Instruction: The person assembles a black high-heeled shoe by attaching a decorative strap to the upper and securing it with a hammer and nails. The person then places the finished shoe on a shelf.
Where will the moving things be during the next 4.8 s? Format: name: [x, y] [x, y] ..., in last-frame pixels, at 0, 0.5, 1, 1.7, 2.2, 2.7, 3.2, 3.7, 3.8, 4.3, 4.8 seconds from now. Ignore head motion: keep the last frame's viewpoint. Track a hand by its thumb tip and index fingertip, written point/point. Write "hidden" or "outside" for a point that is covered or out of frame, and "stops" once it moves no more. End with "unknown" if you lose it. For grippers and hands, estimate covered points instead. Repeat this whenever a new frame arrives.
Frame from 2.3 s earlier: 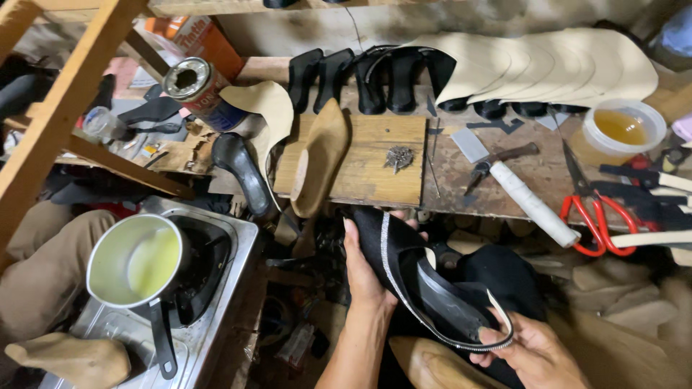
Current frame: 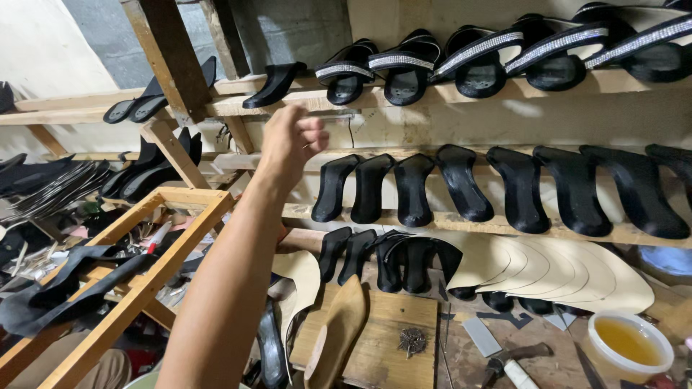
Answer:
black insole: [275, 84] [254, 68] [411, 320] outside outside outside outside outside outside outside outside
left hand: [301, 88]/[309, 98] [236, 100]/[251, 104] [340, 371]/[343, 375] outside outside outside outside outside outside outside outside

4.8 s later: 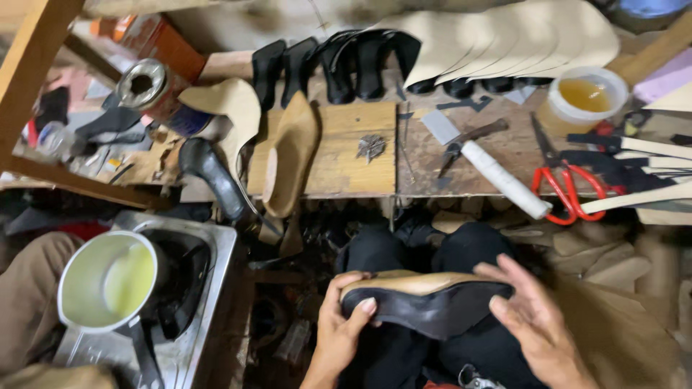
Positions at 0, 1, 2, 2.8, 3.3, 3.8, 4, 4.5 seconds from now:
black insole: [427, 309] [432, 315] [414, 280] [413, 277] [431, 277] [427, 275] [427, 274] [422, 270]
wooden shoe last: [422, 284] [427, 285] [410, 261] [401, 257] [422, 256] [420, 256] [420, 256] [413, 252]
left hand: [370, 302]/[362, 279] [368, 303]/[359, 274] [397, 270]/[382, 256] [398, 268]/[379, 251] [394, 267]/[376, 251] [392, 267]/[373, 250] stops
right hand: [495, 304]/[498, 256] [498, 315]/[496, 270] [429, 301]/[425, 280] [416, 299]/[418, 273] [375, 136]/[379, 124] [378, 132]/[381, 132] [374, 135]/[372, 135] [379, 200]/[379, 201]

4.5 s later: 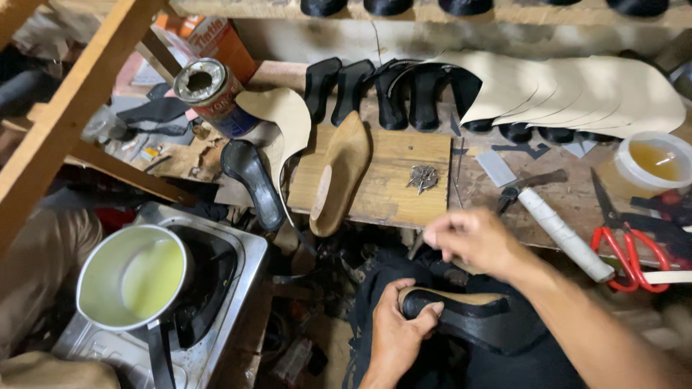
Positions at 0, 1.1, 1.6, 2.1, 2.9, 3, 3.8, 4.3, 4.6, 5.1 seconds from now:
black insole: [476, 320] [471, 321] [489, 325] [476, 320] [448, 322] [448, 322] [444, 321] [441, 318] [440, 315] [446, 322]
wooden shoe last: [467, 298] [466, 298] [481, 302] [471, 298] [418, 292] [418, 292] [415, 291] [414, 289] [415, 288] [417, 296]
right hand: [434, 236]/[432, 237] [509, 318]/[502, 315] [457, 194]/[458, 191] [419, 197]/[423, 184] [440, 298]/[437, 300] [439, 297]/[437, 299] [438, 298]/[434, 297] [435, 297]/[432, 298] [433, 301]/[431, 297] [437, 305]/[435, 305]

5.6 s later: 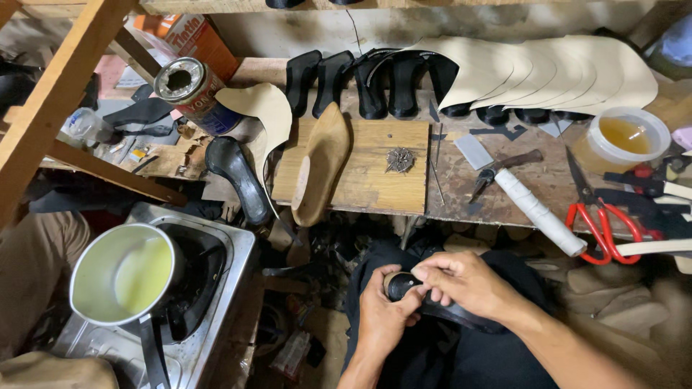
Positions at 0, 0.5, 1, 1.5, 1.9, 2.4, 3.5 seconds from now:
black insole: [449, 310] [464, 300] [455, 304] [447, 300] [439, 293] [449, 302] [492, 333]
wooden shoe last: [394, 278] [459, 279] [465, 280] [460, 279] [454, 278] [449, 281] [473, 307]
hammer with white-wrapped handle: [526, 200] [526, 204] [516, 355] [499, 347] [458, 322] [499, 278] [543, 202]
left hand: [423, 288]/[403, 270] [425, 286]/[405, 268] [425, 286]/[405, 270] [422, 285]/[403, 269] [422, 285]/[403, 268] [423, 290]/[402, 272] [452, 371]/[424, 321]
right hand: [420, 272]/[414, 275] [516, 205]/[518, 181] [507, 367]/[505, 323] [462, 350]/[465, 310] [464, 346]/[471, 308] [492, 295]/[502, 261] [523, 324]/[519, 295]

